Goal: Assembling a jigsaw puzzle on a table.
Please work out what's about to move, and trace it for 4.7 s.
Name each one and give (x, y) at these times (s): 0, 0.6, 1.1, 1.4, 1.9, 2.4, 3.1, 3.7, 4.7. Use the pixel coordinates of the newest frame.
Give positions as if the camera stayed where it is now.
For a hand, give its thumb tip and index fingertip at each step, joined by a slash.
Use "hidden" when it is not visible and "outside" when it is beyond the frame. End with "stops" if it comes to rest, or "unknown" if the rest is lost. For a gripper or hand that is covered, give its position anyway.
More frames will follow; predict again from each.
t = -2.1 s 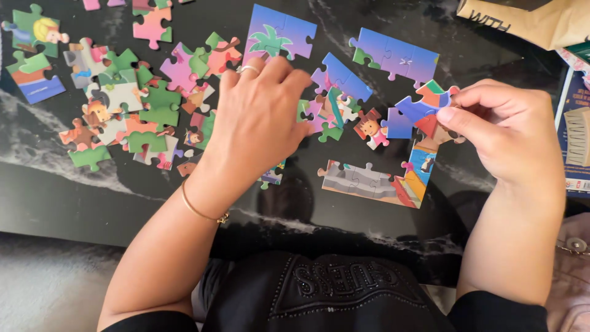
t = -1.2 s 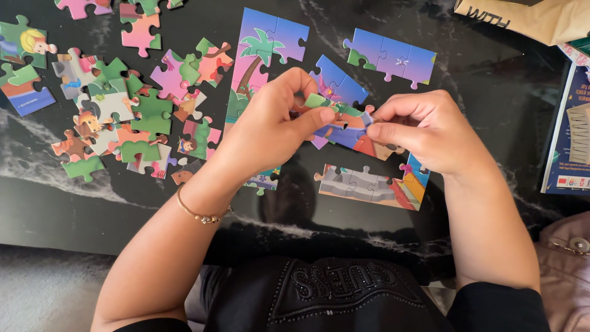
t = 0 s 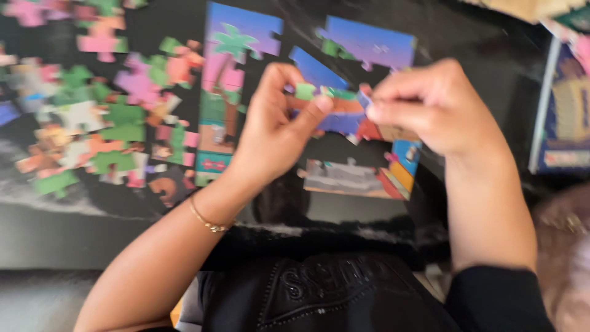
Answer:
puzzle piece with blue curve and red patch: (362, 116) (364, 114) (360, 111) (357, 112) (352, 120) (346, 122) (313, 149) (323, 146) (336, 147)
green, brown and blue striped edge piece: (323, 109) (324, 112) (319, 108) (314, 107) (313, 111) (309, 110) (286, 147) (293, 142) (314, 142)
left hand: (329, 102)/(307, 94) (351, 125)/(326, 79) (345, 120)/(326, 82) (341, 117)/(316, 84) (337, 122)/(316, 89) (329, 118)/(309, 86) (274, 163)/(280, 127) (231, 151)/(247, 123) (287, 158)/(308, 134)
right hand: (374, 112)/(374, 111) (364, 122)/(366, 117) (358, 120)/(357, 114) (364, 122)/(355, 106) (363, 125)/(360, 116) (359, 128)/(353, 110) (327, 154)/(315, 125) (330, 154)/(325, 125) (340, 163)/(340, 142)

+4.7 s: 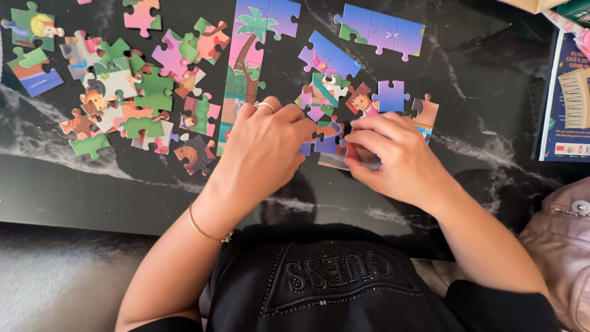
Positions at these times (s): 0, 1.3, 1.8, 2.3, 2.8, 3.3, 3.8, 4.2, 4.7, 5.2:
puzzle piece with blue curve and red patch: (347, 144) (330, 140) (335, 155) stops
green, brown and blue striped edge piece: (324, 138) (305, 135) (310, 154) stops
plain green puzzle piece: (155, 92) (155, 92) (155, 92) (155, 92) (155, 98) (156, 104) (180, 85) (197, 43) (201, 46) (154, 75)
pale grey and green puzzle piece: (117, 81) (117, 81) (117, 81) (117, 81) (132, 127) (96, 115) (70, 105) (75, 108) (83, 111) hidden
left hand: (297, 153)/(320, 130) (298, 159)/(300, 151) (273, 158)/(274, 144) (104, 120)/(87, 102) (135, 138)/(100, 113) (100, 127)/(73, 130) (68, 120)/(30, 111) (77, 123)/(23, 102) (73, 129)/(22, 91) (97, 123)/(53, 79)
right hand: (349, 160)/(351, 139) (341, 161)/(342, 148) (324, 167)/(321, 142) (182, 138)/(162, 102) (178, 134)/(148, 114) (179, 131)/(131, 84) (191, 96)/(155, 53) (193, 17)/(184, 4) (202, 23)/(191, 17) (175, 63)/(165, 53)

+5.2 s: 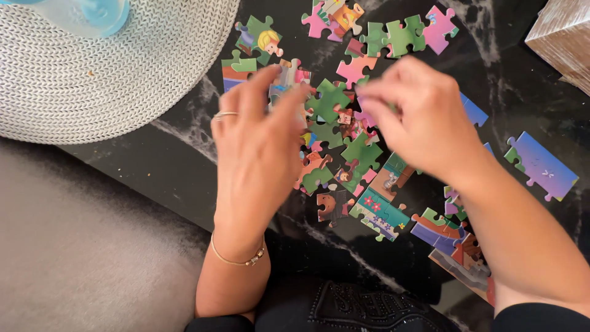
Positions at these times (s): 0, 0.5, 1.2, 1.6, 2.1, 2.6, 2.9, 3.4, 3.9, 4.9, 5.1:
green, brown and blue corner piece with white text: (238, 74) (238, 74) (238, 74) (238, 74) (238, 74) (238, 74) (238, 74) (248, 72) (258, 71) (448, 205) (430, 225)
green puzzle piece with pink edge: (361, 153) (341, 170) (350, 179) stops
left hand: (285, 122)/(288, 77) (327, 177)/(340, 134) (329, 187)/(352, 129) (332, 185)/(355, 146) (326, 167)/(312, 104) (326, 164)/(308, 92) (287, 112)/(284, 78) (248, 88)/(228, 71) (246, 91)/(231, 74) (449, 208)/(449, 194) (423, 202)/(416, 203)
right hand: (368, 103)/(364, 91) (354, 197)/(348, 162) (374, 151)/(373, 121) (373, 147)/(366, 114) (344, 156)/(336, 108) (359, 128)/(325, 86) (347, 133)/(315, 97) (263, 89)/(234, 59) (273, 90)/(254, 53) (445, 208)/(454, 196) (432, 227)/(438, 220)

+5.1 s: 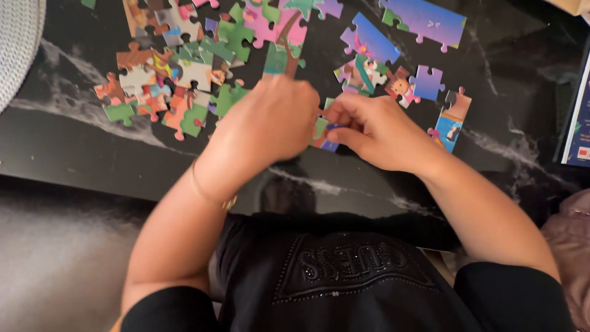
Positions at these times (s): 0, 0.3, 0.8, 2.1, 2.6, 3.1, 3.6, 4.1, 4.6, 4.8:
green, brown and blue corner piece with white text: (324, 133) (318, 144) (317, 157) (330, 144) (338, 142) (338, 135) (332, 136) (339, 132) stops
left hand: (306, 113)/(299, 118) (285, 124)/(280, 113) (285, 151)/(291, 140) (315, 155)/(308, 144) (296, 160)/(314, 137) (273, 101)/(287, 87) (244, 106)/(253, 105) (247, 124)/(256, 117) (248, 121)/(255, 120) (259, 137)/(260, 127)
right hand: (331, 135)/(334, 125) (331, 139)/(335, 122) (329, 175)/(318, 143) (341, 147)/(339, 141) (358, 142)/(338, 118) (351, 144)/(340, 119) (343, 143)/(345, 128) (353, 142)/(337, 104) (346, 144)/(333, 112) (347, 143)/(335, 113)

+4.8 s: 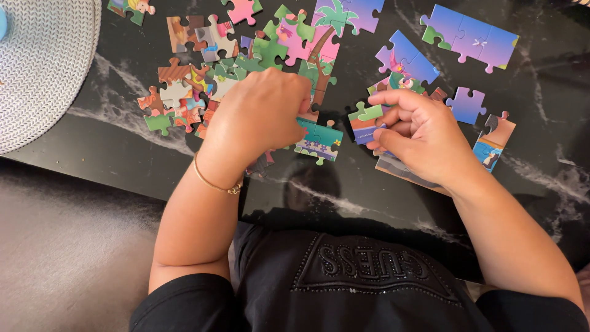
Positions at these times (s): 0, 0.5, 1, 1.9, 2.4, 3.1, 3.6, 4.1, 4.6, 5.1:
green, brown and blue corner piece with white text: (368, 124) (366, 132) (364, 131) (361, 132) (357, 131) (286, 144) (283, 135) (301, 141) stops
left hand: (290, 123)/(292, 112) (272, 93)/(284, 92) (267, 95)/(278, 91) (279, 103)/(288, 100) (278, 111)/(287, 106) (270, 123)/(269, 114) (275, 141)/(272, 134) (292, 137)/(292, 138) (309, 146)/(309, 128) (295, 135)/(309, 109)
right hand: (380, 136)/(370, 104) (373, 136)/(374, 118) (370, 136)/(376, 117) (364, 137)/(378, 120) (354, 154)/(370, 120) (296, 177)/(312, 144) (295, 171)/(305, 135) (349, 168)/(361, 137) (400, 150)/(406, 134) (335, 152)/(339, 117)

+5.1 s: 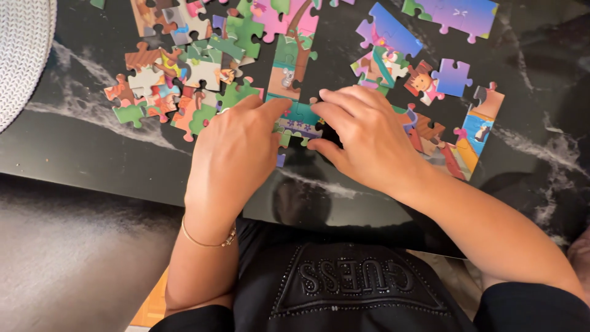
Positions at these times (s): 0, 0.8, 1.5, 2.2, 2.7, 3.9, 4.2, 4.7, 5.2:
puzzle piece with blue curve and red patch: (403, 120) (403, 120) (403, 120) (403, 120) (403, 120) (350, 160) (315, 161) (316, 166) (326, 160)
green, brown and blue striped edge piece: (364, 114) (365, 123) (292, 155) (291, 154) hidden (302, 157) stops
left hand: (269, 133)/(282, 103) (284, 137)/(293, 104) (263, 145)/(263, 140) (256, 143)/(258, 147) (334, 166)/(328, 150) (292, 159)/(292, 140) (294, 166)/(288, 143) (301, 163)/(289, 149) (311, 166)/(296, 143)
right hand: (316, 148)/(317, 109) (371, 148)/(380, 116) (303, 178)/(301, 157) (301, 183)/(297, 159) (388, 162)/(403, 123) (350, 174)/(351, 155) (321, 180)/(323, 164) (324, 183)/(324, 173) (436, 179)/(456, 147)

